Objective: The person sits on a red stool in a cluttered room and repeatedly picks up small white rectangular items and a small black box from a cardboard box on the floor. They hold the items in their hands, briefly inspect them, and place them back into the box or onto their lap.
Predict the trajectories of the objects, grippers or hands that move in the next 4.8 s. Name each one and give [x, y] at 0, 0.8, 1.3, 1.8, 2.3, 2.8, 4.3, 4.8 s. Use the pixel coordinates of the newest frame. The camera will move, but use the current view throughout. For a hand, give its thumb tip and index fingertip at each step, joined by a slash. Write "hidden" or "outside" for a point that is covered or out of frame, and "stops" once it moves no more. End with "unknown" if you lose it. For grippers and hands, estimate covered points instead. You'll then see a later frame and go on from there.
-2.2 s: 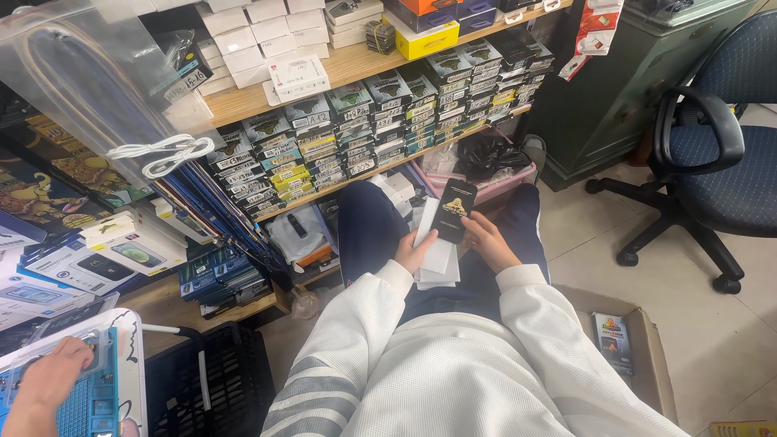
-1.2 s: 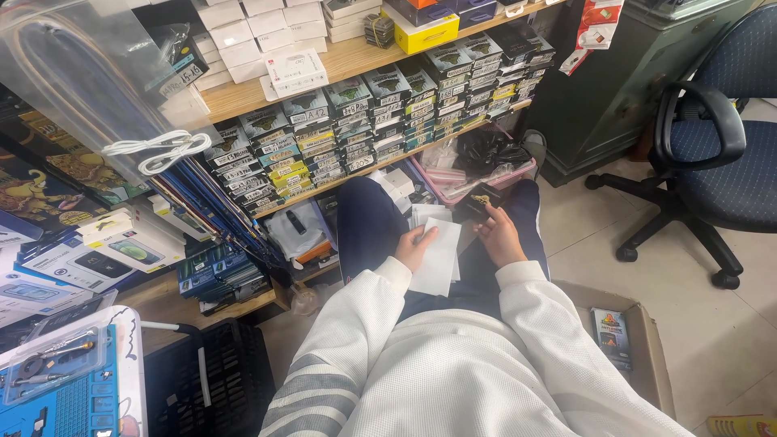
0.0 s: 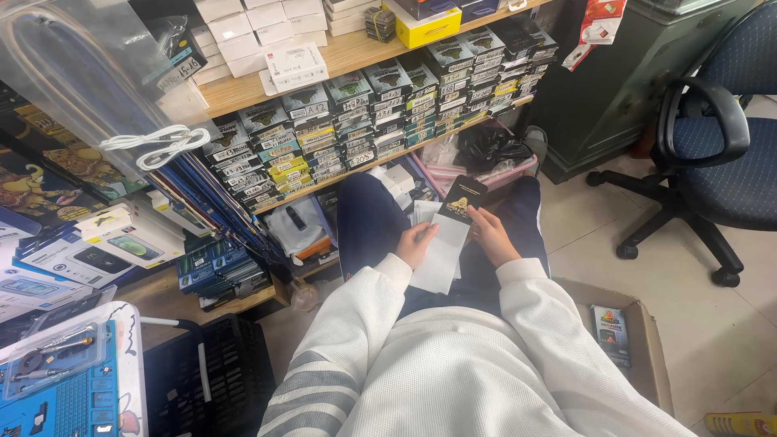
white paper sleeve: [441, 254] [439, 253] [443, 242] [442, 242] [454, 230] [451, 233] hidden hidden
stack of white sleeves: [424, 212] [422, 214] [424, 216] [424, 215] [436, 263] [436, 263] [435, 242] [436, 241]
right hand: [461, 201]/[474, 205] [459, 219]/[469, 193] [463, 215]/[471, 195] [460, 220]/[463, 207] [474, 210]/[476, 204] [468, 215]/[473, 210] unknown

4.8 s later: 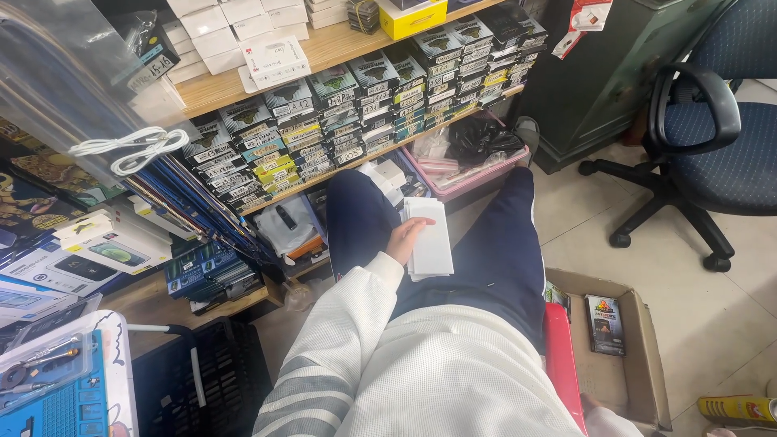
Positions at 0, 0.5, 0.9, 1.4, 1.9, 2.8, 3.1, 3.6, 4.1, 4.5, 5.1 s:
stack of white sleeves: [429, 239] [427, 239] [428, 237] [430, 237] [427, 252] [429, 253] stops
black screen protector with gold logo: hidden hidden hidden hidden hidden hidden hidden [477, 195] [470, 194] [473, 192] [500, 191]
white paper sleeve: hidden hidden hidden [434, 238] [449, 222] [451, 233] [450, 235] [450, 233] [447, 234] [445, 234] [438, 224]
left hand: [427, 222]/[434, 222] [423, 224]/[433, 222] [422, 229]/[431, 220] [431, 224]/[431, 216] [425, 218]/[429, 212] [442, 232]/[433, 223] [448, 237]/[437, 226] [445, 234]/[436, 225] [446, 235]/[444, 234] [444, 234]/[441, 235] [433, 224]/[432, 222]

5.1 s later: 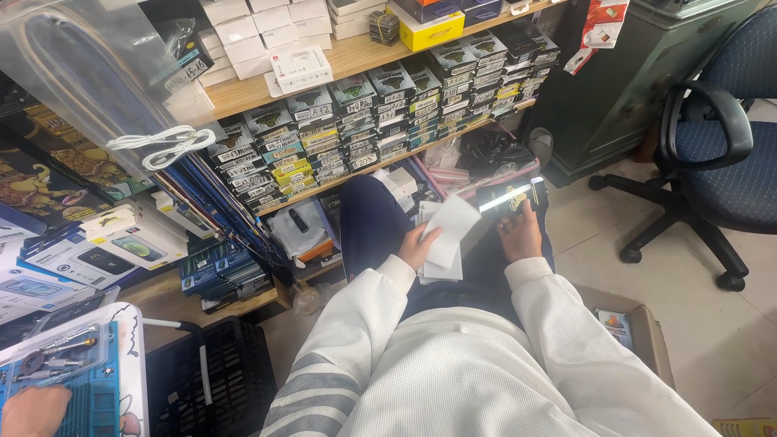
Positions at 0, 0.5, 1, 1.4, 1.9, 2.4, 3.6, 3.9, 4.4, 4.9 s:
black screen protector with gold logo: [511, 198] [467, 214] [463, 215] [456, 210] [459, 210] [460, 215] [464, 216] [458, 211] stops
white paper sleeve: [449, 228] [442, 215] [436, 218] stops
right hand: [524, 200]/[522, 201] [479, 206]/[478, 208] [472, 210]/[482, 187] [442, 235]/[435, 221] [456, 223]/[446, 212] [467, 213]/[477, 186] [471, 213]/[484, 187] [448, 234]/[442, 213] [451, 239]/[439, 239] [472, 215]/[468, 199]

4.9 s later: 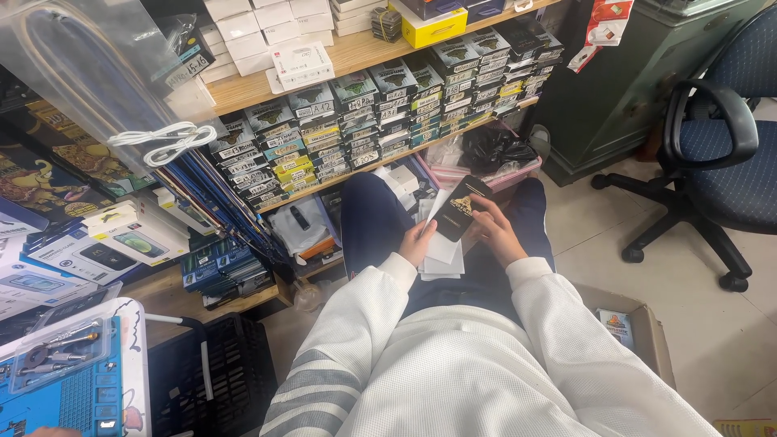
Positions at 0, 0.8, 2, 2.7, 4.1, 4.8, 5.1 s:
left hand: [436, 218]/[435, 216] [438, 224]/[443, 221] [439, 224]/[444, 221] [442, 225]/[447, 226] [437, 222]/[439, 219] [430, 215]/[427, 215] [430, 216]/[428, 215]
right hand: [474, 212]/[470, 197] [446, 235]/[438, 218] [445, 242]/[437, 221] [474, 209]/[494, 181] [477, 210]/[476, 193] [452, 233]/[443, 217] [451, 235]/[439, 229]

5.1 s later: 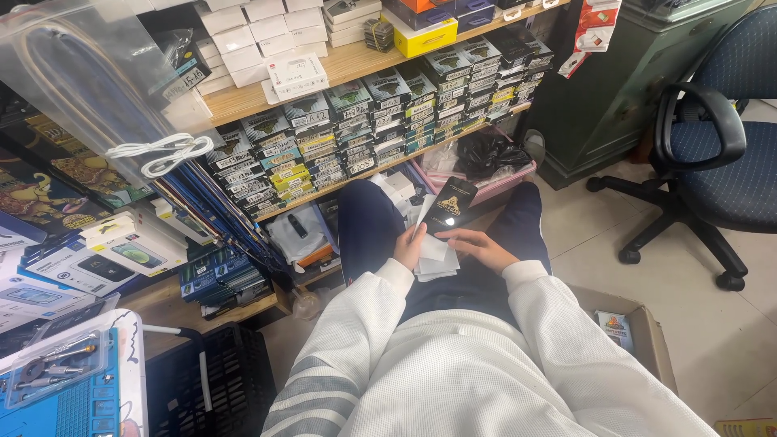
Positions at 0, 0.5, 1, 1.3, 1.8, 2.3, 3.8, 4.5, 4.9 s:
black screen protector with gold logo: [450, 206] [452, 207] [461, 217] [462, 213] [462, 216] [463, 219] [461, 217] [455, 208] [460, 213]
white paper sleeve: [424, 212] [426, 213] [438, 216] [436, 214] [439, 216] [439, 218] [438, 215] [429, 213] [437, 213]
left hand: [427, 221]/[425, 220] [428, 222]/[428, 221] [437, 228]/[439, 225] [434, 229]/[437, 227] [437, 228]/[442, 228] [439, 231]/[444, 235] [436, 228]/[441, 229] [429, 225]/[432, 223] [436, 226]/[438, 225]
right hand: [448, 239]/[435, 233] [452, 232]/[442, 221] [469, 216]/[483, 189] [443, 241]/[436, 219] [457, 218]/[458, 197] [458, 217]/[467, 188] [458, 223]/[464, 193] [450, 238]/[439, 241] [465, 218]/[462, 199]

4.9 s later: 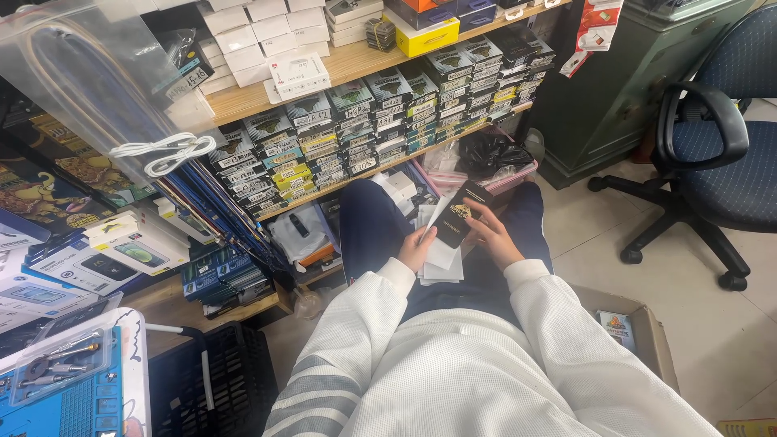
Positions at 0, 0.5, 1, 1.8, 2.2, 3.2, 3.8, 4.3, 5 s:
right hand: [466, 217]/[463, 198] [462, 221]/[467, 197] [448, 244]/[436, 233] [468, 217]/[480, 190] [458, 224]/[461, 195] [471, 215]/[467, 200] [447, 238]/[444, 210] [460, 220]/[458, 198] [472, 213]/[468, 217]

